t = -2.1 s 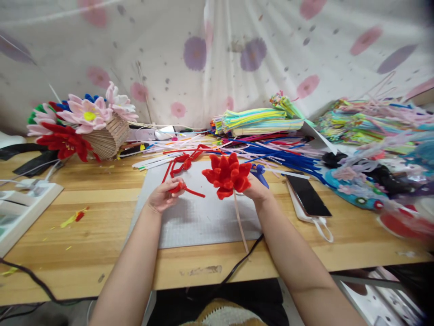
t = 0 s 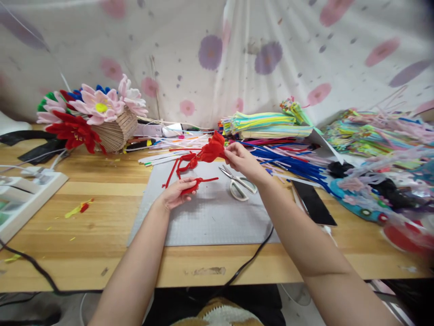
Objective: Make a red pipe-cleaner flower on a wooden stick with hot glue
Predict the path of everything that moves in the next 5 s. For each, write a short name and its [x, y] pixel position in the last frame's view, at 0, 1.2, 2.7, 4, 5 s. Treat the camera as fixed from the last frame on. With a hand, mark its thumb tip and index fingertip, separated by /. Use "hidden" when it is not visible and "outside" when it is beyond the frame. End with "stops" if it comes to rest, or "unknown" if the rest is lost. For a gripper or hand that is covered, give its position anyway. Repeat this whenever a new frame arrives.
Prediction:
red pipe-cleaner flower on wooden stick: [214, 149] [213, 166] [206, 168] [192, 171] [205, 178]
red pipe-cleaner petal: [194, 186] [198, 194] [196, 176] hidden hidden
left hand: [165, 181]/[167, 179] [173, 187]/[174, 190] [160, 170]/[173, 171] [169, 171]/[176, 172] [167, 179]/[172, 167]
right hand: [192, 146]/[196, 149] [188, 168]/[191, 174] [182, 172]/[183, 177] [166, 179]/[170, 190] [183, 187]/[172, 182]

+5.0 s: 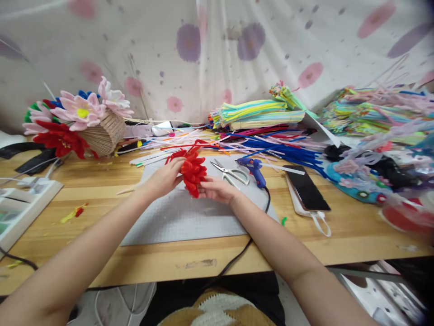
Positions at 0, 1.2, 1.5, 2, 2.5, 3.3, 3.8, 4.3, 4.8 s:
red pipe-cleaner flower on wooden stick: [192, 172] [194, 169] [201, 176] [204, 186] [204, 189] [199, 184] [199, 190] [199, 179] [201, 184]
left hand: [154, 176]/[158, 164] [157, 173]/[155, 168] [164, 180]/[161, 177] [168, 187]/[166, 186] [166, 188]/[168, 189] [160, 187]/[161, 185] [157, 191]/[156, 192] [158, 179]/[160, 175] [160, 184]/[160, 186]
right hand: [169, 183]/[160, 179] [174, 172]/[166, 173] [175, 172]/[172, 167] [169, 187]/[172, 184] [168, 189]/[170, 186] [167, 182]/[167, 172] [163, 190]/[164, 183] [163, 177]/[164, 175] [164, 184]/[163, 173]

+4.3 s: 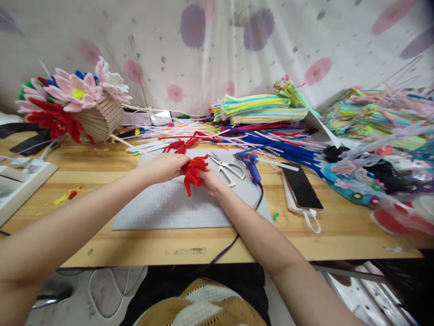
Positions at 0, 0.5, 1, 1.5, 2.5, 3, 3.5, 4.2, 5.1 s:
red pipe-cleaner flower on wooden stick: [194, 171] [195, 177] [187, 155] [200, 159] [199, 156] [188, 161] [175, 156] [176, 155] [151, 148]
left hand: [153, 169]/[155, 166] [154, 174]/[154, 176] [153, 165]/[152, 167] [163, 166]/[166, 168] [166, 169]/[169, 172] [161, 163]/[162, 169] [154, 159]/[156, 161] [153, 158]/[157, 162] [124, 148]/[130, 148]
right hand: [157, 167]/[159, 166] [158, 174]/[158, 164] [174, 151]/[165, 158] [166, 163]/[165, 161] [167, 159]/[168, 162] [156, 164]/[164, 155] [153, 173]/[159, 167] [156, 174]/[163, 171] [150, 177]/[152, 183]

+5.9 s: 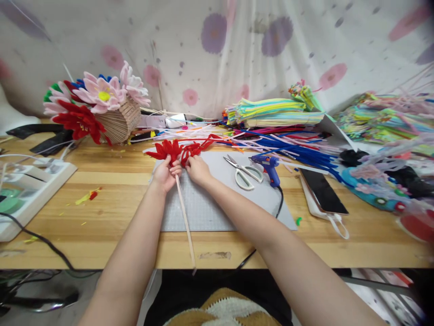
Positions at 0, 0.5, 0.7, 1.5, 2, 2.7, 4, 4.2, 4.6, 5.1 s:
red pipe-cleaner flower on wooden stick: [168, 153] [181, 156] [195, 159] [185, 160] stops
red pipe-cleaner petal: [186, 158] [198, 170] [207, 170] [201, 167] [203, 168] stops
blue hot glue gun: [267, 164] [267, 164] [267, 164] [259, 164] [253, 164] [240, 171] stops
left hand: [140, 153]/[147, 153] [163, 159]/[162, 161] [176, 167]/[175, 166] [169, 164]/[166, 163] [172, 166]/[168, 165] [175, 167]/[171, 165] stops
right hand: [156, 163]/[156, 162] [179, 169]/[180, 170] [183, 168]/[184, 169] unknown

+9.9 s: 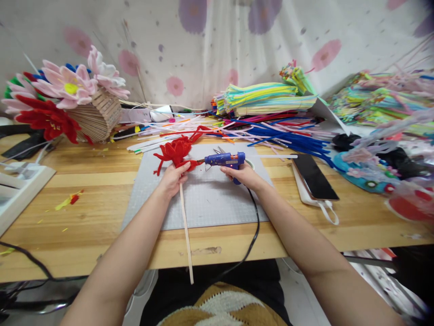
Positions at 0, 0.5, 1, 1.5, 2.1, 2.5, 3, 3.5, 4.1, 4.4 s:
red pipe-cleaner flower on wooden stick: [176, 152] [177, 153] [176, 152] [178, 153] [189, 157] [181, 150] [177, 148] [181, 151] [183, 151] [186, 153]
red pipe-cleaner petal: [193, 164] [193, 164] [193, 163] [196, 166] [202, 178] [206, 162] [210, 156] [206, 160] [203, 155] [203, 154]
blue hot glue gun: [229, 161] [256, 147] [257, 150] stops
left hand: [162, 162]/[159, 162] [161, 162]/[158, 162] [160, 162]/[157, 162] [162, 163]/[159, 162] [172, 177]/[171, 161] [157, 153]/[162, 161] [144, 147]/[154, 157] [149, 152]/[159, 161] [149, 156]/[161, 161] [153, 158]/[166, 161]
right hand: [188, 166]/[194, 169] [214, 150]/[218, 153] [216, 152]/[222, 152] [214, 167]/[224, 171] [169, 178]/[170, 177] [176, 164]/[176, 164] [178, 156]/[180, 152] [174, 161]/[171, 153] [168, 158]/[171, 157] [167, 158]/[170, 157]

